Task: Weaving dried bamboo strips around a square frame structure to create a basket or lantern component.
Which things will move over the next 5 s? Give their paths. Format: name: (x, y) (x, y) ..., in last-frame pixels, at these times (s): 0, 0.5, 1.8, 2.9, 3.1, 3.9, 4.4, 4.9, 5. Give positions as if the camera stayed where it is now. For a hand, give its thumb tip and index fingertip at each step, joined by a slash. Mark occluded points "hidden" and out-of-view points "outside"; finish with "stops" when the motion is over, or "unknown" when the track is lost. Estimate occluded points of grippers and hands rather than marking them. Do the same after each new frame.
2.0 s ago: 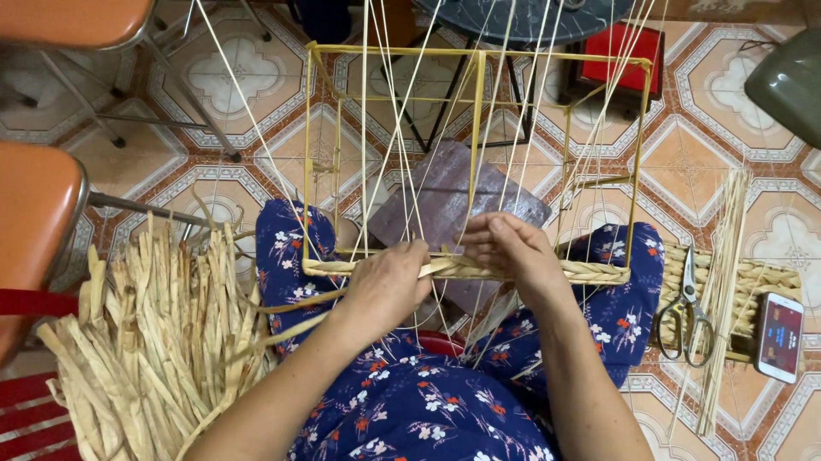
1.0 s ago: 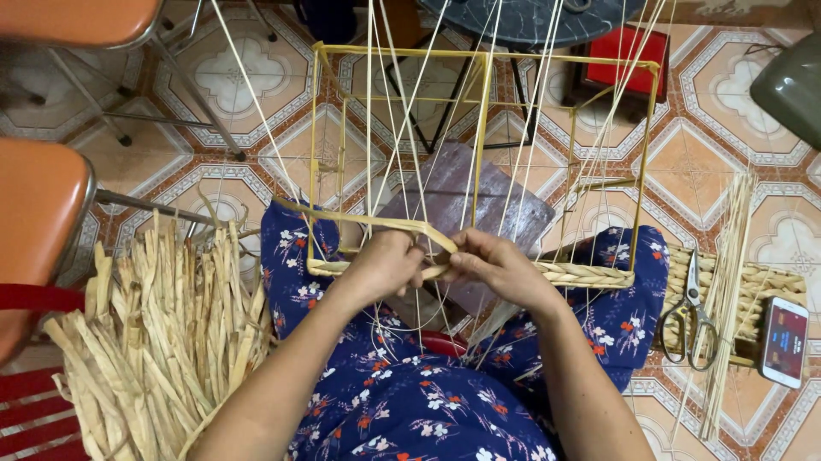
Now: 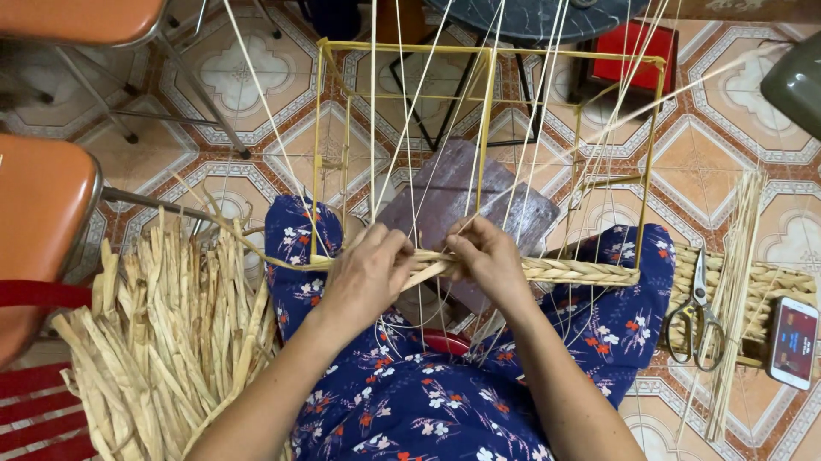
left hand: (415, 265)/(403, 252) (377, 270)/(382, 260) (353, 256)/(342, 248) (394, 249)/(391, 249) (407, 230)/(412, 235) (249, 249)/(288, 210) (363, 261)/(354, 225) (250, 251)/(249, 236) (273, 223)/(259, 210)
right hand: (452, 238)/(448, 237) (422, 266)/(416, 240) (422, 245)/(421, 247) (408, 251)/(412, 247) (411, 254)/(412, 253) (397, 250)/(396, 248) (396, 257)/(396, 246) (405, 237)/(398, 231) (406, 239)/(397, 226)

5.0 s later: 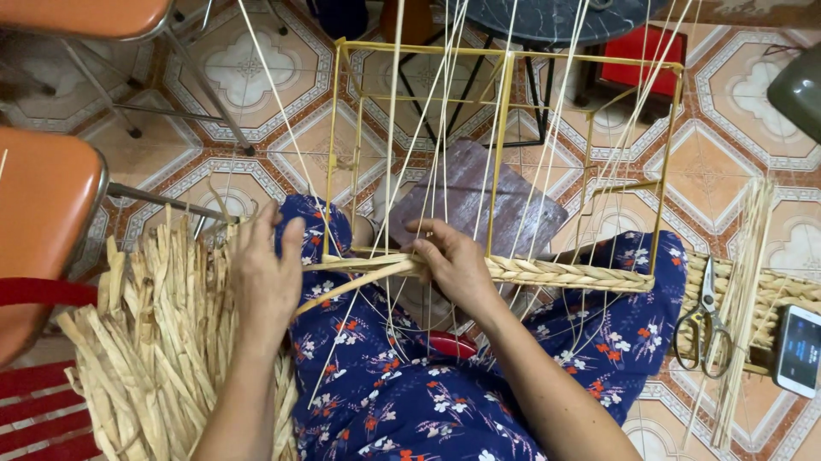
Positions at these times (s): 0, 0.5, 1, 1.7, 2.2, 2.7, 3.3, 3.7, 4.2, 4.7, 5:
yellow wire basket frame with braided edge and thin ribs: (499, 166) (481, 168) (465, 163) (472, 159) (481, 164) (488, 162) (503, 170) stops
left hand: (287, 221)/(272, 208) (320, 219)/(330, 235) (341, 232)/(331, 206) (343, 253)/(362, 251) (346, 253)/(367, 243) (392, 273)/(384, 253) (384, 258)/(374, 242) (399, 236)/(393, 240) (366, 261)/(378, 211) (358, 284)/(357, 266) (347, 277)/(343, 259)
right hand: (419, 242)/(409, 228) (430, 245)/(423, 220) (488, 249)/(485, 219) (781, 377)/outside (804, 366)/outside (498, 249)/(481, 238) (396, 258)/(401, 255) (413, 246)/(409, 240) (396, 256)/(390, 243) (416, 226)/(413, 229) (384, 263)/(379, 248)

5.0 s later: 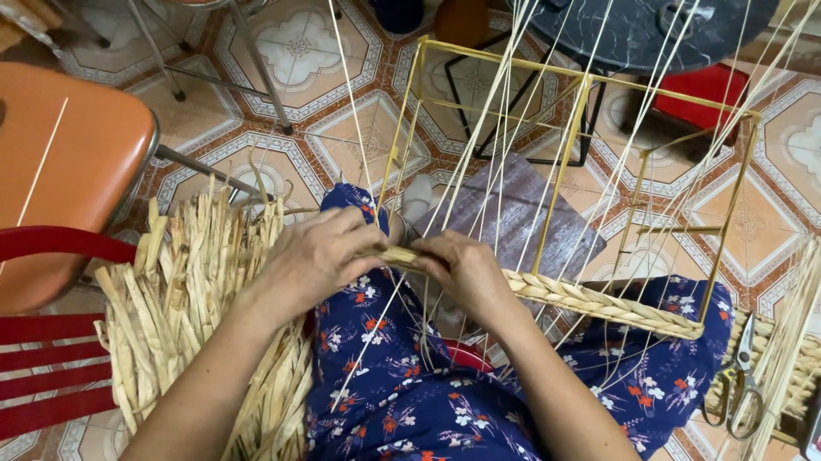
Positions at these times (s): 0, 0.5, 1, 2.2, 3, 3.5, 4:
yellow wire basket frame with braided edge and thin ribs: (561, 184) (557, 186) (554, 187) (549, 186) (554, 187) (565, 187) (531, 166)
long dried fiber strip: hidden hidden hidden hidden (210, 266) (234, 221) (299, 107)
left hand: (381, 270)/(379, 250) (416, 233)/(424, 242) (347, 219)/(368, 188) (231, 225)/(216, 224) (207, 209)/(194, 201) unknown
right hand: (417, 260)/(413, 243) (430, 245)/(432, 244) (411, 250)/(410, 250) (440, 245)/(435, 225) (440, 247)/(434, 227) (445, 245)/(439, 226) (384, 222)/(380, 210)

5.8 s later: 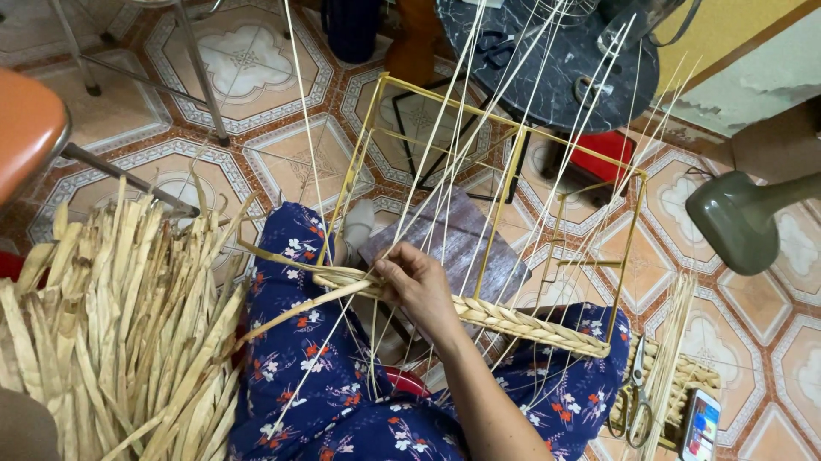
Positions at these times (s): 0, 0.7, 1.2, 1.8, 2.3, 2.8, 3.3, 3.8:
long dried fiber strip: hidden hidden hidden hidden (108, 307) (117, 297) (135, 264) (128, 271)
left hand: (70, 219)/(51, 192) (14, 258)/(6, 239) outside (32, 188)/(45, 58) (343, 268)/(358, 255) (371, 285)/(374, 268) (369, 289)/(359, 283) (338, 295)/(346, 275)
right hand: (382, 264)/(377, 269) (390, 262)/(385, 268) (393, 262)/(388, 268) (394, 262)/(389, 268) (395, 264)/(389, 269) (395, 291)/(391, 285) (386, 295)/(384, 286) (402, 250)/(398, 258)

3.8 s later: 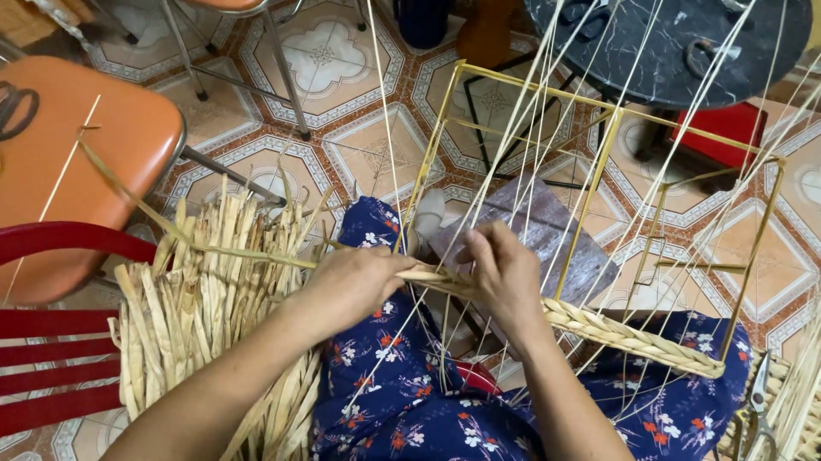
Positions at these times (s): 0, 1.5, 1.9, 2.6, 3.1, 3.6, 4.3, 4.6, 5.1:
long dried fiber strip: (218, 251) (211, 299) (222, 241) (408, 155) (444, 118) (425, 172) (315, 173) (314, 181) (313, 184)
left hand: (400, 282)/(408, 262) (380, 258)/(378, 251) (387, 269)/(401, 256) (399, 257)/(389, 249) (405, 214)/(409, 228) (346, 222)/(350, 230) (266, 211)/(266, 242) (407, 252)/(408, 238) (420, 270)/(412, 260)
right hand: (465, 239)/(461, 247) (423, 249)/(421, 247) (440, 235)/(437, 237) (420, 245)/(430, 214) (410, 244)/(402, 249) (466, 218)/(454, 209) (451, 234)/(439, 230) (474, 240)/(466, 228) (490, 245)/(481, 236)

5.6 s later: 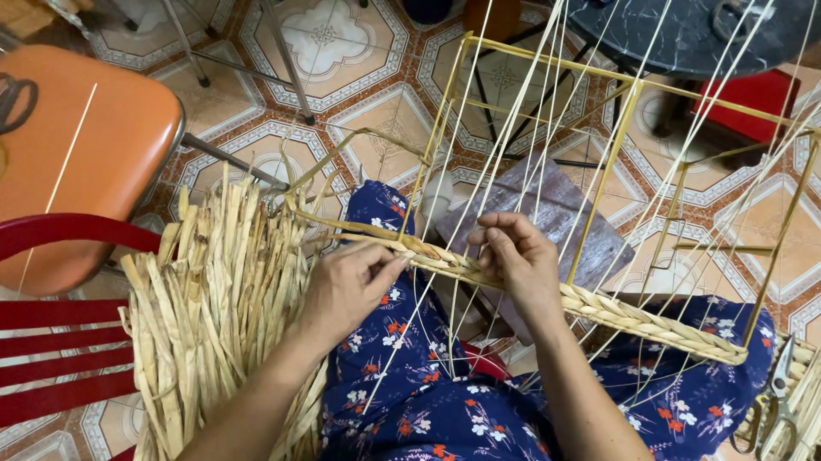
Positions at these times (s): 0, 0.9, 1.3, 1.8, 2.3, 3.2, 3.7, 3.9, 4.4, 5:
long dried fiber strip: (316, 168) (316, 168) (314, 168) (316, 172) (323, 181) (320, 202) (294, 149) (265, 123) (275, 111) (392, 174)
left hand: (403, 266)/(397, 263) (396, 243)/(397, 243) (392, 244)/(395, 244) (390, 244)/(394, 246) (390, 246)/(394, 250) (399, 227)/(401, 212) (297, 180)/(307, 179) (222, 137)/(252, 126) (314, 179)/(321, 177) (394, 212)/(400, 210)
right hand: (495, 229)/(485, 219) (405, 186)/(395, 182) (424, 238)/(420, 229) (432, 237)/(433, 235) (446, 220)/(447, 224) (457, 249)/(451, 244) (434, 242)/(430, 225) (426, 246)/(430, 241) (428, 243)/(430, 243) (446, 227)/(438, 223)

